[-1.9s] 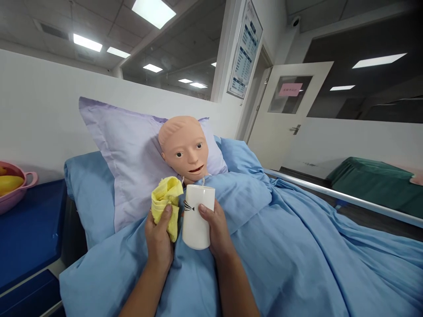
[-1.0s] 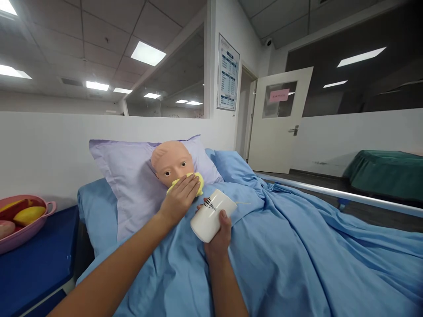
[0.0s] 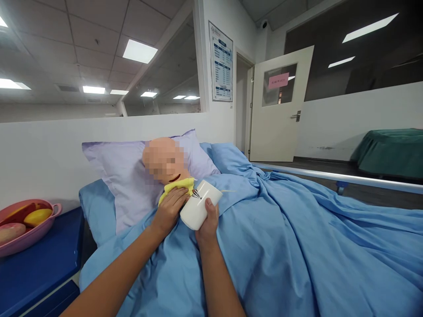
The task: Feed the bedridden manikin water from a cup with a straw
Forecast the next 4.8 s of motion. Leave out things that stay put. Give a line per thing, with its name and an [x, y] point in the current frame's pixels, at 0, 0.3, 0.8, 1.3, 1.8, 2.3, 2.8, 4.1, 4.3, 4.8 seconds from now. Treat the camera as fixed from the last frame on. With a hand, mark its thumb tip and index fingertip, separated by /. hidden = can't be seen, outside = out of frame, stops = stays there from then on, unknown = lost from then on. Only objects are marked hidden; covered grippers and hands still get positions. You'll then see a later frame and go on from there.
white cup with straw: [200, 205] [198, 205] [198, 206] [192, 208] [168, 222] [167, 225] [169, 222] [169, 219] [169, 218] [167, 221]
yellow cloth: [178, 189] [182, 176] [179, 185] [171, 195] [151, 215] stops
left hand: [185, 202]/[191, 194] [178, 185]/[190, 175] [173, 196]/[184, 184] [164, 205]/[173, 196] [147, 213]/[147, 207] stops
right hand: [207, 198]/[205, 190] [205, 199]/[203, 190] [203, 199]/[202, 189] [195, 202]/[195, 192] [164, 216]/[166, 205] [163, 217]/[166, 207] [165, 212]/[169, 205] [165, 213]/[173, 202] [165, 212]/[172, 201] [162, 216]/[169, 203]

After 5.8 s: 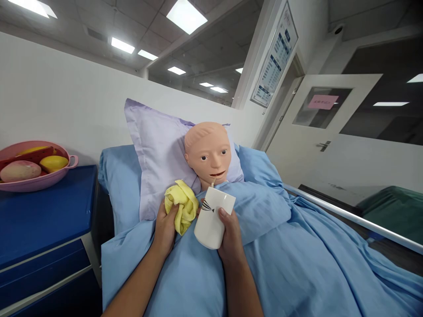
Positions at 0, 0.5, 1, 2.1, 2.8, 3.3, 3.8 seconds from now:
white cup with straw: [214, 217] [218, 215] [221, 215] [233, 215] [234, 215] [234, 215] [206, 206]
yellow cloth: [182, 205] [183, 206] [183, 204] [229, 171] [231, 170] [202, 191] outside
left hand: [178, 201]/[176, 193] [178, 201]/[176, 194] [180, 199]/[176, 192] [231, 189]/[240, 187] [239, 189]/[245, 187] [206, 202]/[211, 200] outside/[15, 193]
right hand: [218, 207]/[213, 196] [224, 204]/[213, 196] [229, 207]/[222, 194] [248, 207]/[240, 194] [247, 208]/[245, 196] [244, 209]/[240, 195] [195, 201]/[209, 190]

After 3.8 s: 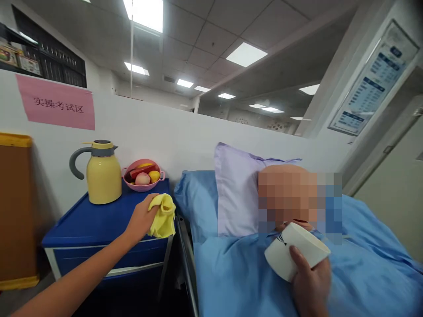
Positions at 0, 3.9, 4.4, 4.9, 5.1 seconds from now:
white cup with straw: [295, 252] [156, 202] stops
yellow cloth: [163, 216] [117, 212] stops
right hand: [286, 244]/[297, 236] [186, 219]/[191, 200] [187, 207]/[194, 190] stops

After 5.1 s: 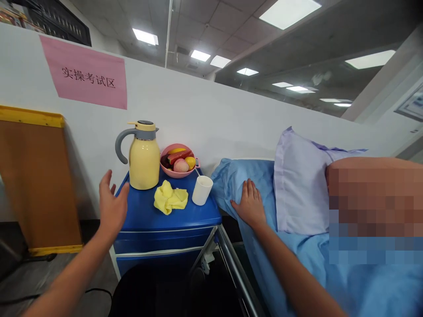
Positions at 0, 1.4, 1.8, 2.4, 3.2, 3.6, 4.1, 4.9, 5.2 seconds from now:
white cup with straw: [202, 190] [201, 190] [197, 192] [190, 221] hidden hidden hidden hidden hidden
yellow thermos jug: [143, 157] [136, 155] [102, 145] outside hidden hidden hidden hidden hidden
left hand: [128, 183]/[110, 170] [121, 99]/[117, 114] [128, 52]/[121, 76] unknown
right hand: [233, 198]/[245, 181] [195, 187]/[204, 178] [191, 189]/[199, 175] unknown

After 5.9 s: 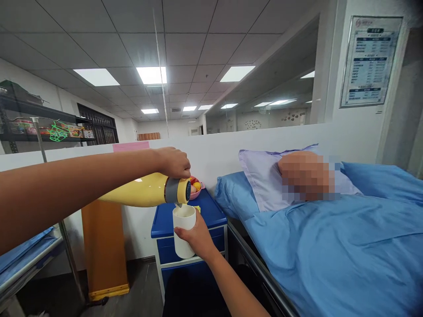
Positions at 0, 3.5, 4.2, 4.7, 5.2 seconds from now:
white cup with straw: [185, 232] hidden [391, 235] [357, 214] [351, 213]
yellow cloth: [198, 210] [228, 204] [286, 205] [298, 215] [302, 218]
yellow thermos jug: [144, 190] [173, 192] hidden hidden hidden
left hand: [189, 173]/[181, 174] [227, 193]/[229, 195] [282, 190]/[285, 189] [293, 195]/[297, 196] [290, 198]/[301, 197]

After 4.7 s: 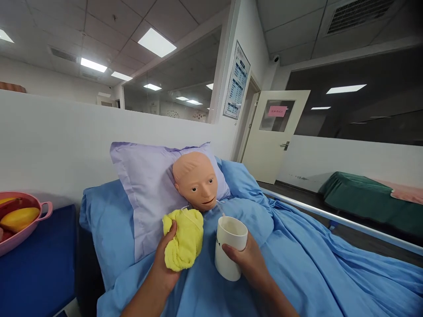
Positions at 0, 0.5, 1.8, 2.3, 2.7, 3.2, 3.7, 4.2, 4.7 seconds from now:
white cup with straw: [231, 248] [226, 243] [224, 245] [225, 245] [226, 245] [226, 244] [248, 248] [254, 250] [249, 249]
yellow cloth: [183, 238] [185, 239] [187, 245] [185, 248] [182, 241] [179, 227] [217, 194] [215, 198] [215, 213]
left hand: [178, 222]/[183, 217] [175, 225]/[187, 217] [173, 230]/[191, 222] [169, 232]/[189, 223] [168, 227]/[182, 216] [174, 213]/[175, 206] [212, 206]/[221, 190] [226, 210]/[231, 201] [224, 223]/[227, 215]
right hand: [222, 241]/[225, 226] [218, 235]/[221, 223] [217, 235]/[217, 222] unknown

